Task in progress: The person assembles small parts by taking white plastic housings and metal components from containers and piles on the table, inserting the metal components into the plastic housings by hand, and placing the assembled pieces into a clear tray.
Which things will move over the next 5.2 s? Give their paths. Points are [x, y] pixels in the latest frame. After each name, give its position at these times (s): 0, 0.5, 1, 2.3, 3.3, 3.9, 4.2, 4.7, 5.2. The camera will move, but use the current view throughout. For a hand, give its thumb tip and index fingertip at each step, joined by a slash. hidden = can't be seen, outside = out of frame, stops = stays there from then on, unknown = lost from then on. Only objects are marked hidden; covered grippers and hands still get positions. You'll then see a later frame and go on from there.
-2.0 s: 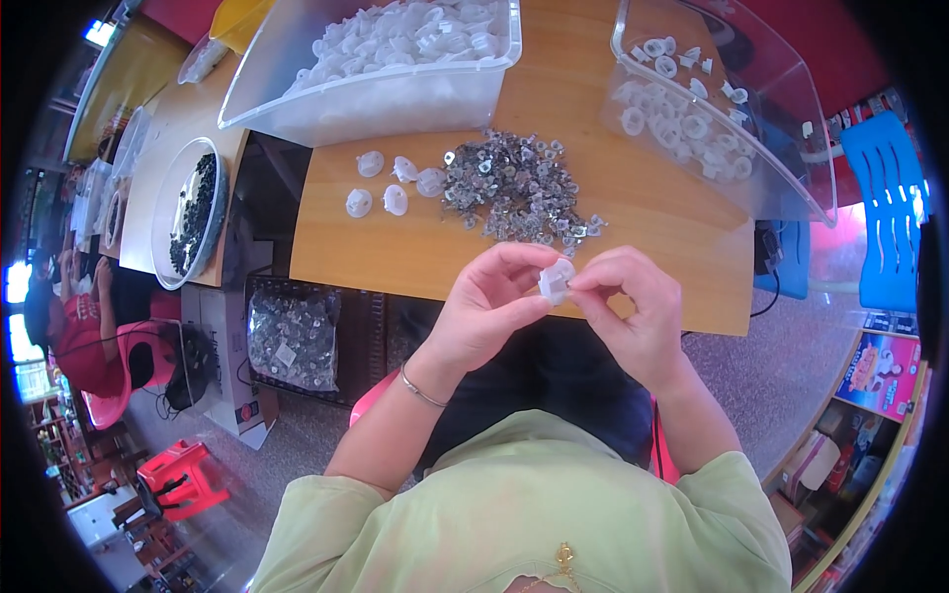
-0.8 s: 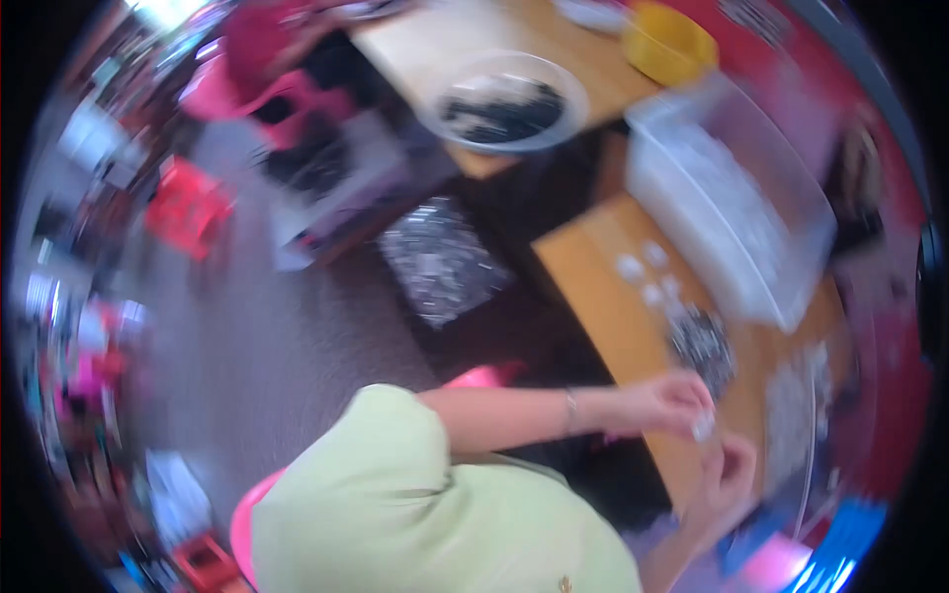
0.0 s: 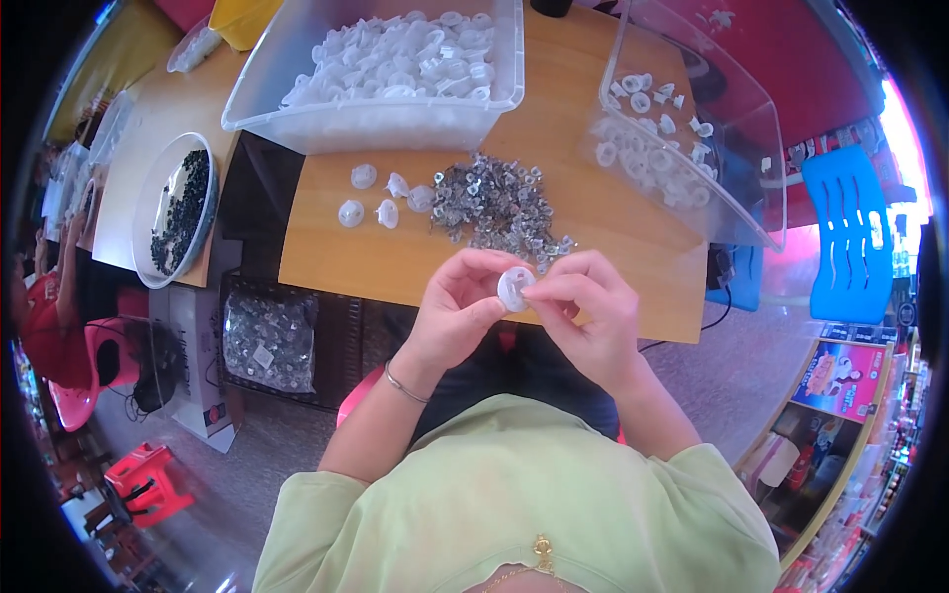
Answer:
white plastic housing: [515, 288] [525, 278] [522, 289] [525, 294] [525, 288] [510, 271] [506, 264] [505, 260] [510, 253]
small metal clip: [520, 289] [528, 284] [525, 291] hidden [530, 285] [516, 272] [511, 266] [505, 260] hidden
left hand: [505, 302]/[509, 260] [516, 299]/[514, 258] [519, 314]/[511, 273] [520, 322]/[514, 285] [512, 311]/[519, 272] [499, 281]/[511, 247] [496, 269]/[507, 239] [494, 267]/[501, 235] [497, 266]/[509, 233]
right hand: [537, 295]/[540, 285] [542, 295]/[546, 283] [537, 297]/[551, 290] [530, 291]/[545, 260] [548, 286]/[551, 267] [544, 280]/[546, 249] [533, 274]/[532, 246] [526, 265]/[533, 248] [520, 263]/[532, 247]

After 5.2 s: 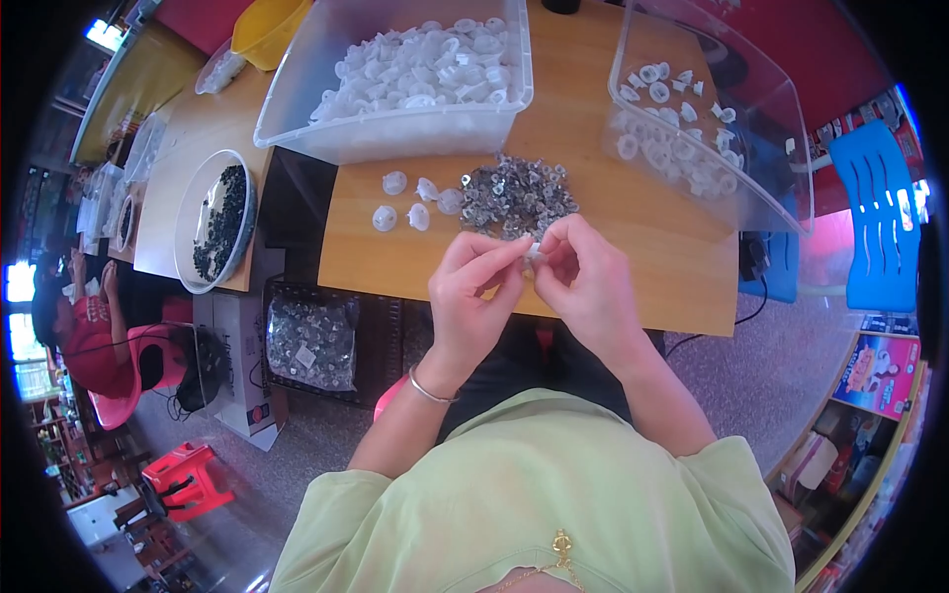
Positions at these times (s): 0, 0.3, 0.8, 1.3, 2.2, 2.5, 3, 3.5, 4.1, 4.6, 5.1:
white plastic housing: [534, 252] [534, 257] [749, 136] hidden hidden hidden hidden hidden hidden hidden hidden
white plastic housing: [418, 216] [418, 216] [418, 216] [418, 216] [418, 216] [432, 216] [457, 214] [486, 213] [520, 233] [503, 235] [509, 250]
right hand: [544, 262]/[555, 246] [556, 260]/[563, 248] [771, 144]/[772, 136] [768, 140]/[768, 132] [566, 215]/[565, 196] [583, 204]/[581, 195] [591, 195]/[590, 191] [593, 192]/[589, 187] [591, 208]/[592, 203] [562, 236]/[565, 218] [561, 248]/[568, 232]

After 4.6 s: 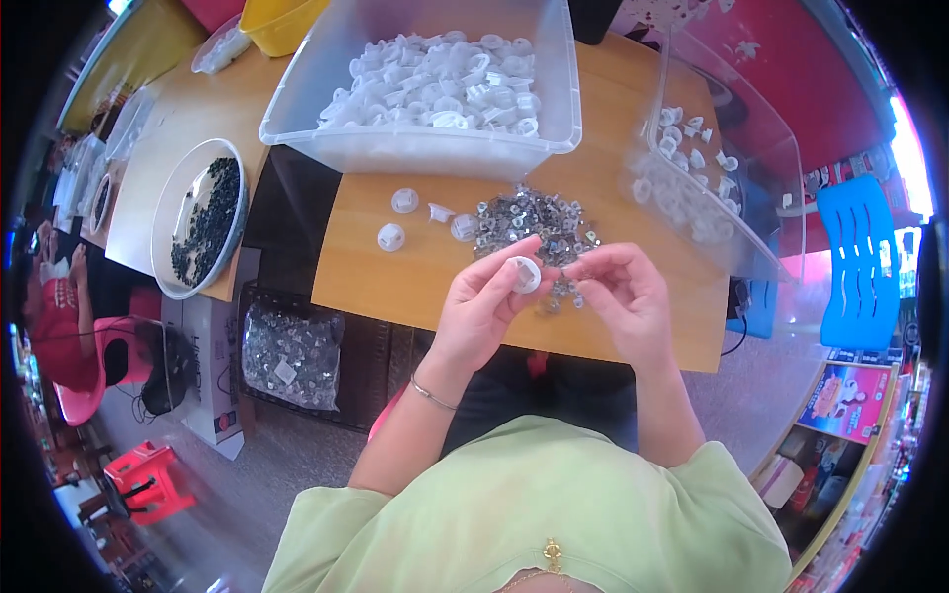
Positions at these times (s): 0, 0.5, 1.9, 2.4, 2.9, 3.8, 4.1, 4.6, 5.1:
white plastic housing: [522, 274] [529, 290] [546, 324] [540, 327] [533, 322] [536, 298] [544, 279] [562, 279] [565, 292]
small metal clip: [560, 273] [569, 282] hidden hidden hidden [575, 289] [565, 290] [573, 291] [575, 303]
left hand: [515, 261]/[538, 238] [520, 271]/[546, 254] [562, 309]/[560, 322] [560, 310]/[557, 323] [549, 290]/[551, 304] [531, 275]/[558, 259] [525, 267]/[547, 243] [548, 288]/[553, 241] [555, 312]/[551, 266]
right hand: [585, 282]/[590, 265] [581, 293]/[590, 278] [631, 341]/[618, 337] [585, 361]/[578, 354] [639, 400]/[641, 392] [593, 287]/[591, 276] [581, 290]/[581, 277] [589, 291]/[591, 280] [587, 306]/[595, 295]

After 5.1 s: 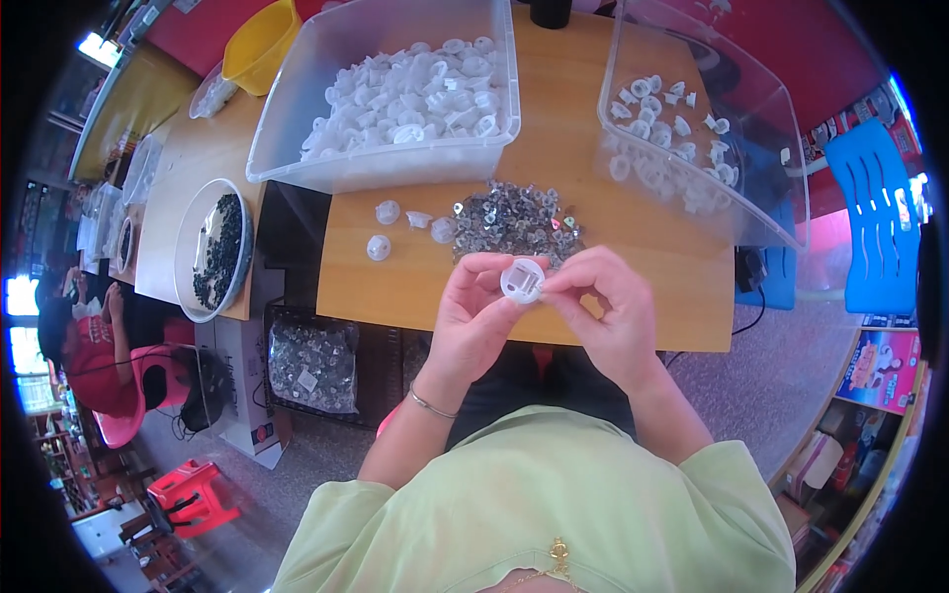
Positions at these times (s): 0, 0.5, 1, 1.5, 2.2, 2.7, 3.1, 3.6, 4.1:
white plastic housing: [522, 280] [528, 291] [532, 296] [525, 302] [507, 316] [510, 322] [515, 323] [514, 324] [511, 314]
small metal clip: [538, 291] [537, 301] [540, 309] [556, 314] [528, 321] [525, 335] [521, 337] hidden hidden
left hand: [520, 301]/[511, 256] [530, 313]/[524, 263] [532, 320]/[527, 271] [520, 322]/[517, 277] [478, 322]/[494, 285] [511, 349]/[501, 298] [517, 352]/[514, 316] [512, 344]/[510, 297] [513, 340]/[506, 299]
right hand: [554, 292]/[557, 281] [552, 299]/[558, 288] [551, 307]/[560, 299] [560, 311]/[570, 302] [537, 323]/[548, 310] [535, 336]/[546, 323] [533, 338]/[542, 326] [535, 331]/[541, 322] [535, 324]/[543, 315]

